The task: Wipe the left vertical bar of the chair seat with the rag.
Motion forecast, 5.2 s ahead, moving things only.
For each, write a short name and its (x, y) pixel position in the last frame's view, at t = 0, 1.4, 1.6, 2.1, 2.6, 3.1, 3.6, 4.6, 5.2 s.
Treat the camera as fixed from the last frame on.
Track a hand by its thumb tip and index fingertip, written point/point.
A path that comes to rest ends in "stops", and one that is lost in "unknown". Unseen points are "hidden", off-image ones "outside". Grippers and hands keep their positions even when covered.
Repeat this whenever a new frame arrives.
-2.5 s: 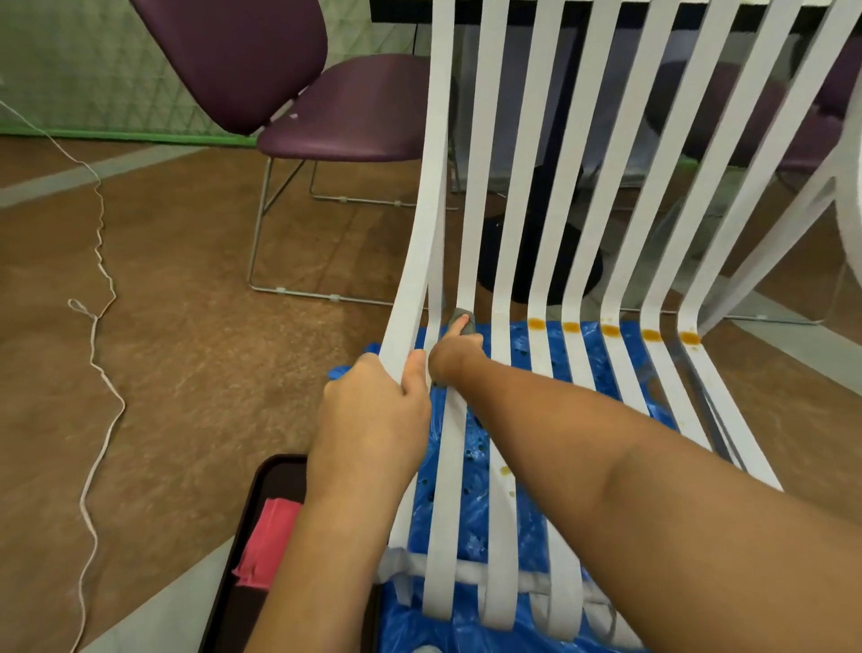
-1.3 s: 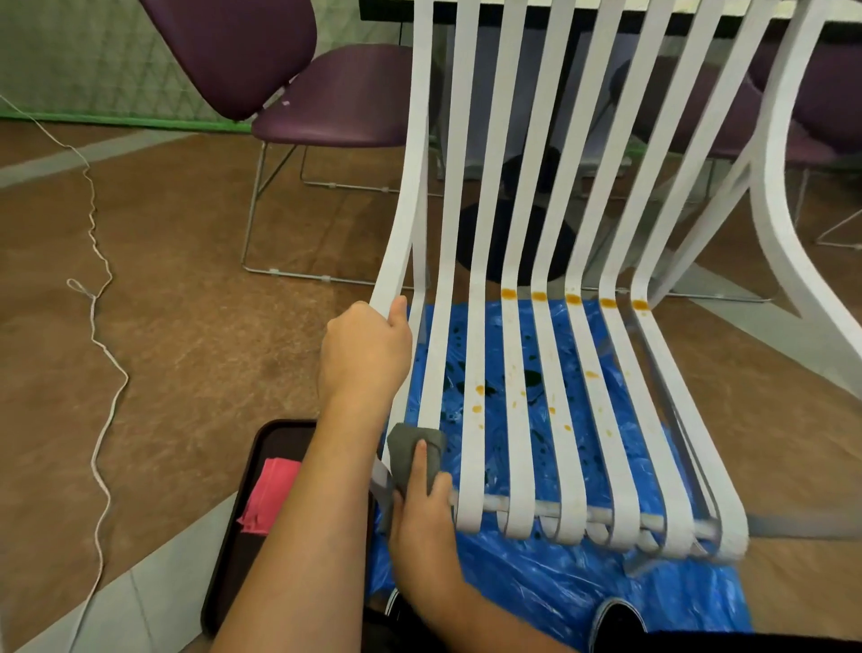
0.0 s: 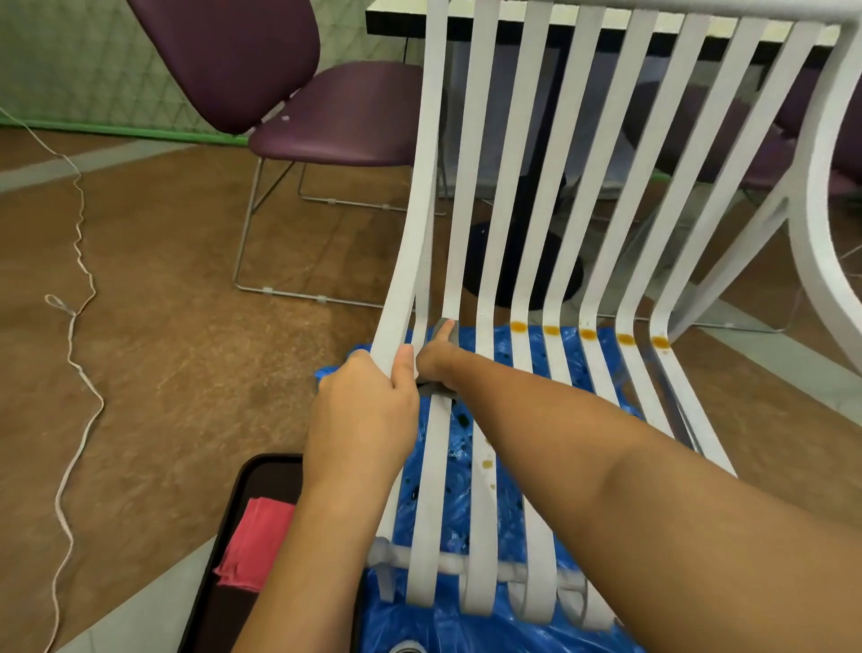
gray rag: (432, 384) (416, 561) (417, 569) (419, 554) (441, 634) outside (587, 639) (494, 489) (479, 400)
left hand: (401, 338)/(381, 371) (400, 337)/(389, 378) (401, 337)/(391, 378) (397, 338)/(387, 383) (394, 376)/(384, 388) (527, 513)/(506, 474) (581, 585)/(566, 605) (493, 474)/(495, 479) (399, 394)/(379, 394)
right hand: (411, 367)/(449, 323) (398, 611)/(396, 550) (376, 619)/(390, 561) (401, 582)/(384, 532) (459, 626)/(445, 576) outside/(533, 595) outside/(552, 599) (443, 523)/(488, 466) (453, 455)/(500, 387)

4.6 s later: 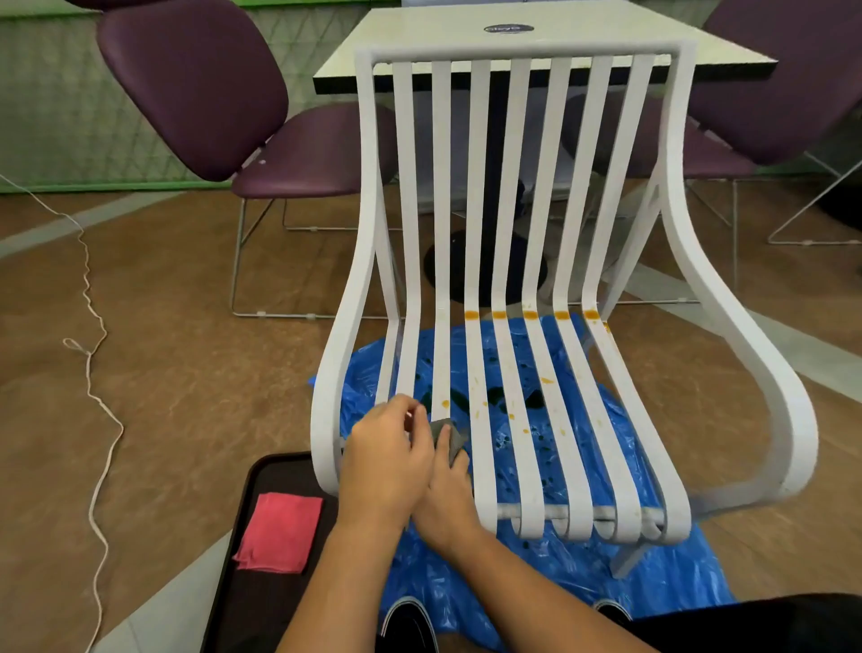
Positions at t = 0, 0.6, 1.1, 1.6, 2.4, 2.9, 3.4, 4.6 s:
gray rag: (446, 436) (436, 374) (442, 311) (440, 332) (435, 404) (439, 351) (439, 312) (440, 492)
left hand: (420, 404)/(424, 410) (347, 354)/(336, 359) (349, 344)/(348, 366) (340, 342)/(356, 380) (339, 346)/(354, 382) (344, 347)/(352, 381) (345, 347)/(350, 383) (339, 342)/(352, 380)
right hand: (405, 464)/(442, 421) (419, 421)/(453, 363) (428, 351)/(446, 304) (431, 363)/(440, 325) (432, 445)/(448, 383) (433, 390)/(443, 333) (436, 347)/(442, 300) (437, 553)/(410, 486)

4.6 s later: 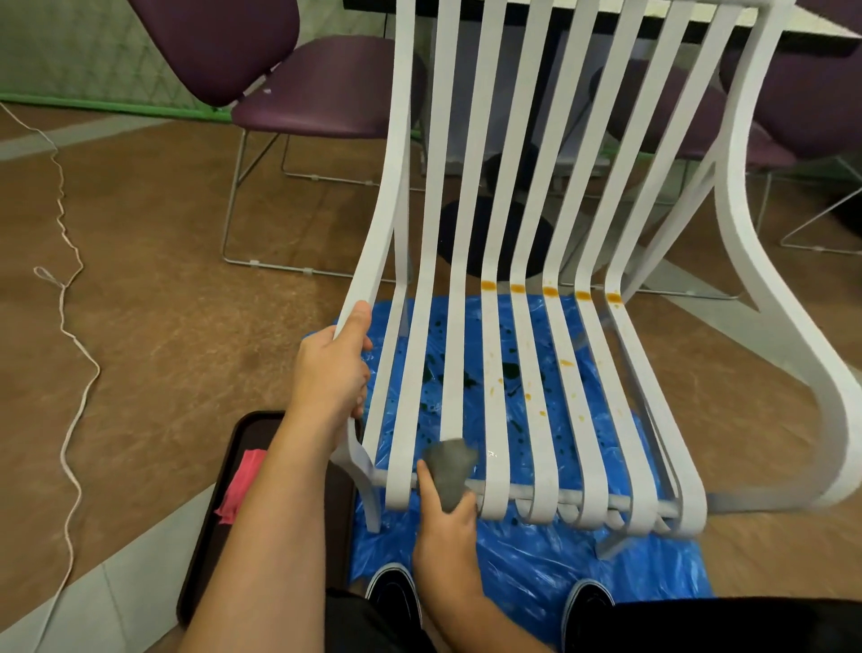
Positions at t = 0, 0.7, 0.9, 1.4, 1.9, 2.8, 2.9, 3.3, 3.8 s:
gray rag: (448, 469) (444, 471) (440, 444) (452, 328) (452, 278) (452, 337) (452, 344) (442, 401) (433, 497)
right hand: (438, 530)/(420, 462) (419, 486)/(430, 442) (445, 436)/(469, 415) (450, 328)/(464, 334) (436, 314)/(443, 307) unknown

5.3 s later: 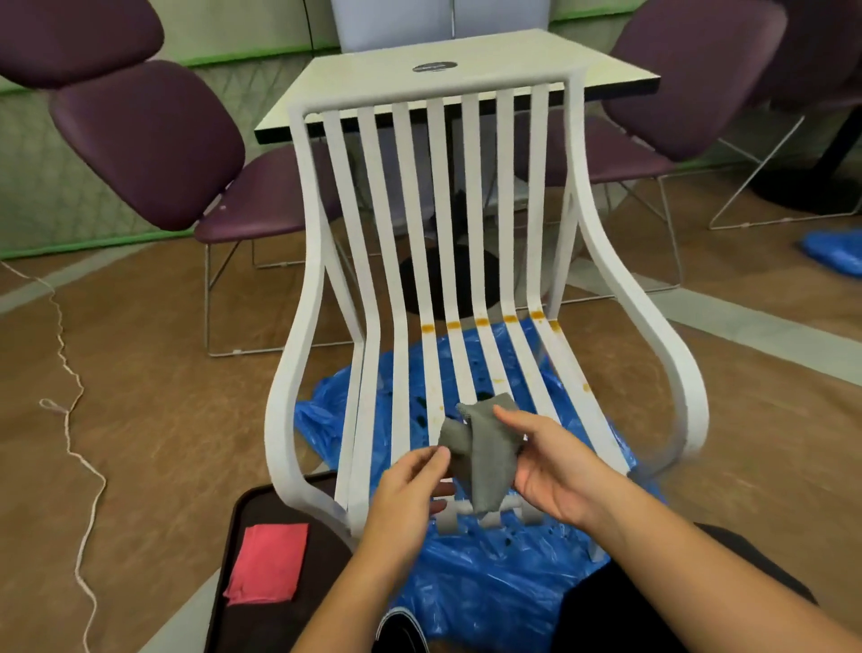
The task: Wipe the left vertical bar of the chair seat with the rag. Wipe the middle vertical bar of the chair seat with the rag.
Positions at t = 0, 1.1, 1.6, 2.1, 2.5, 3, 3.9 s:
gray rag: (482, 450) (432, 439) (438, 463) (466, 447) (444, 412) (465, 406) (458, 433)
left hand: (443, 449)/(457, 457) (411, 406)/(419, 405) (379, 397)/(399, 404) (416, 402)/(463, 436) (411, 409)/(417, 385) (403, 427)/(381, 364) (371, 415)/(373, 401)
right hand: (489, 413)/(471, 417) (463, 448)/(472, 388) (455, 426)/(446, 435) (475, 390)/(471, 351) (482, 386)/(470, 348) (508, 378)/(488, 334) (524, 387)/(516, 329)

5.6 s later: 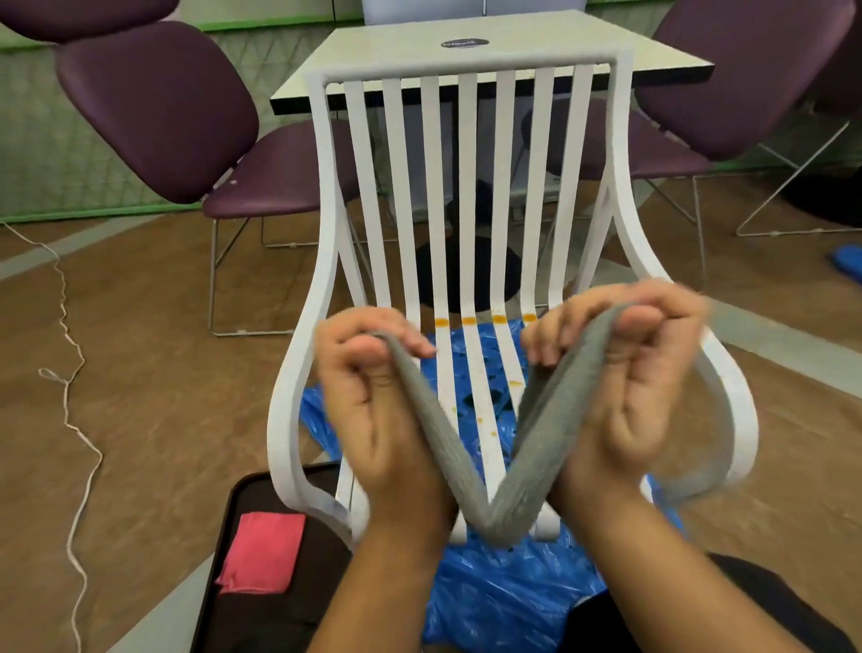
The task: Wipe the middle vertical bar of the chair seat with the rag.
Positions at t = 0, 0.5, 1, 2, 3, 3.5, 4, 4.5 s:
gray rag: (519, 464) (460, 457) (474, 465) (438, 452) (438, 358) (442, 434) (441, 489) (439, 400)
right hand: (636, 299)/(613, 297) (482, 341)/(463, 341) (491, 373)/(487, 402) (441, 461)/(453, 443) (433, 396)/(458, 347) (442, 468)/(465, 418) (430, 506)/(462, 466) (428, 429)/(458, 381)

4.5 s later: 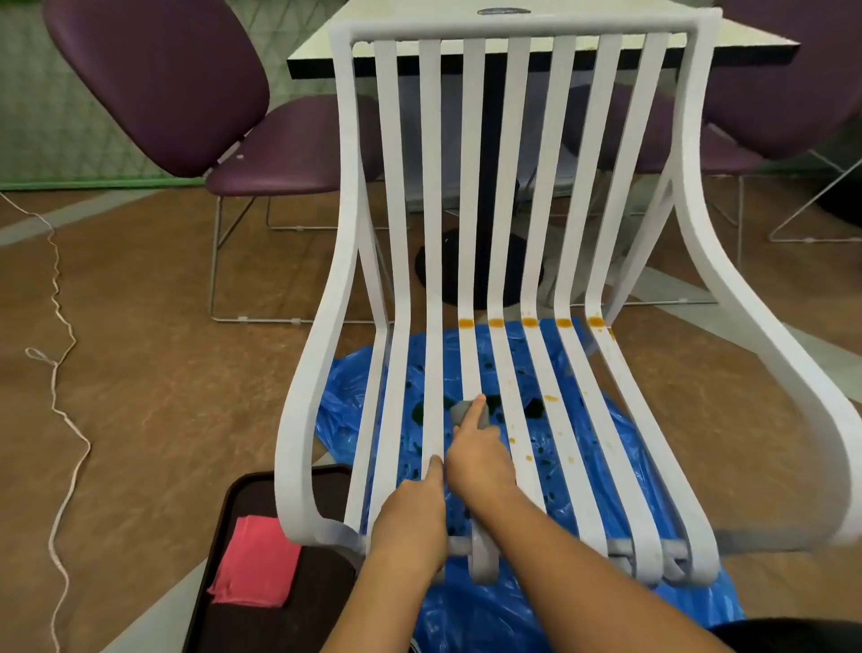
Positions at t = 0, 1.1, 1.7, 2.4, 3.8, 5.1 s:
gray rag: (466, 413) (461, 325) (466, 335) (467, 329) (475, 513) (472, 313)
left hand: (423, 525)/(438, 450) (449, 518)/(441, 414) (447, 519)/(442, 414) (446, 520)/(441, 414) (435, 434)/(425, 419) (434, 432)/(445, 439)
right hand: (453, 446)/(488, 393) (455, 344)/(483, 311) (460, 366)/(465, 336) (462, 355)/(461, 330) (474, 520)/(464, 509) (451, 339)/(452, 318)

